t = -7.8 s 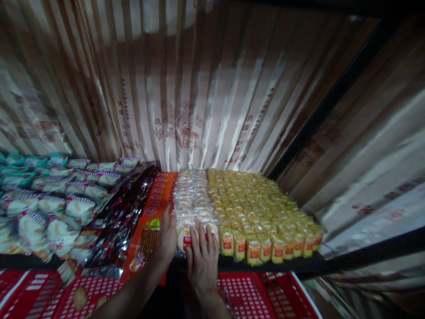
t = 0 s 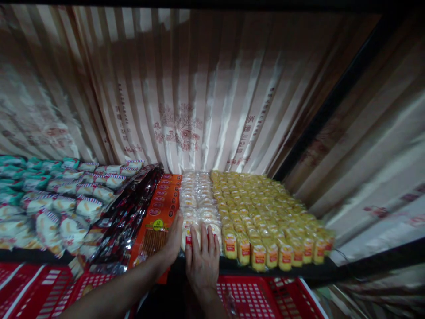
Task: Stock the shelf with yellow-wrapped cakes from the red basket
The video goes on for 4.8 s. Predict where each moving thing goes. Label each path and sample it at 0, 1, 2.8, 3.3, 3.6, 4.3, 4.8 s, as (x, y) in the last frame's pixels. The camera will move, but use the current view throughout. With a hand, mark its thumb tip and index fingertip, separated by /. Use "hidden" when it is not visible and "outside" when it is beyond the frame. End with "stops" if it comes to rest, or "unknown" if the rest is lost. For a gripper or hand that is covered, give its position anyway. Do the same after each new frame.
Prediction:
right hand: (189, 244)/(192, 228) (190, 245)/(194, 228) (186, 288)/(192, 266) (205, 278)/(208, 257) unknown

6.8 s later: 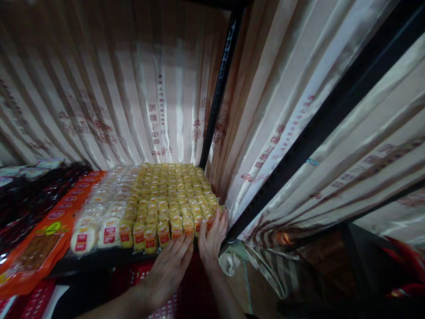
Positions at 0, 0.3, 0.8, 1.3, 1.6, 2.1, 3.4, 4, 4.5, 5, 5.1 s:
left hand: (173, 260)/(194, 246) (177, 258)/(193, 243) (177, 256)/(190, 240) (176, 251)/(190, 248) (183, 256)/(194, 249) (203, 234)/(199, 214) (209, 204)/(198, 192) (202, 194)/(191, 184) (199, 188)/(188, 178) (193, 183)/(184, 175) (192, 183)/(182, 175)
right hand: (205, 221)/(219, 209) (202, 225)/(219, 213) (194, 228)/(215, 216) (191, 231)/(216, 215) (191, 232)/(216, 217) (203, 234)/(216, 219) (188, 230)/(214, 216) stops

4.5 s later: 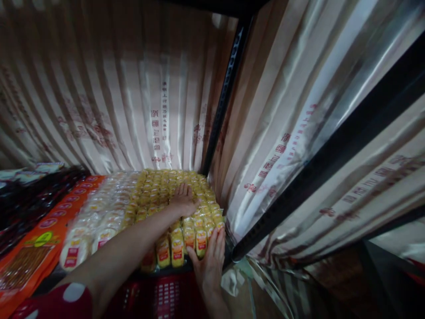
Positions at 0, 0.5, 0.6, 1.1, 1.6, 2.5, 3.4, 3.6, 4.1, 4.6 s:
left hand: (201, 199)/(190, 187) (196, 193)/(186, 183) (194, 193)/(183, 183) (195, 193)/(185, 184) (200, 192)/(190, 184) (200, 243)/(205, 237) (165, 292)/(181, 268) (167, 291)/(181, 263) (168, 292)/(182, 266) (169, 292)/(183, 268)

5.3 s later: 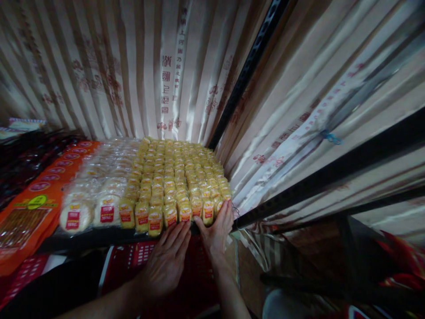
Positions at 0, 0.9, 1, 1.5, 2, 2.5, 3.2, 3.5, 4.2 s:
left hand: (181, 253)/(192, 234) (182, 254)/(193, 235) (182, 253)/(193, 234) (183, 255)/(193, 237) (184, 254)/(194, 237) (183, 254)/(193, 237) (179, 259)/(191, 237) (179, 262)/(191, 237) (171, 268)/(178, 241)
right hand: (198, 215)/(228, 202) (214, 222)/(225, 207) (215, 225)/(224, 211) (212, 227)/(216, 214) (211, 228)/(211, 219) (206, 225)/(204, 217) (188, 236)/(183, 220) (188, 238)/(184, 220) (186, 244)/(184, 225)

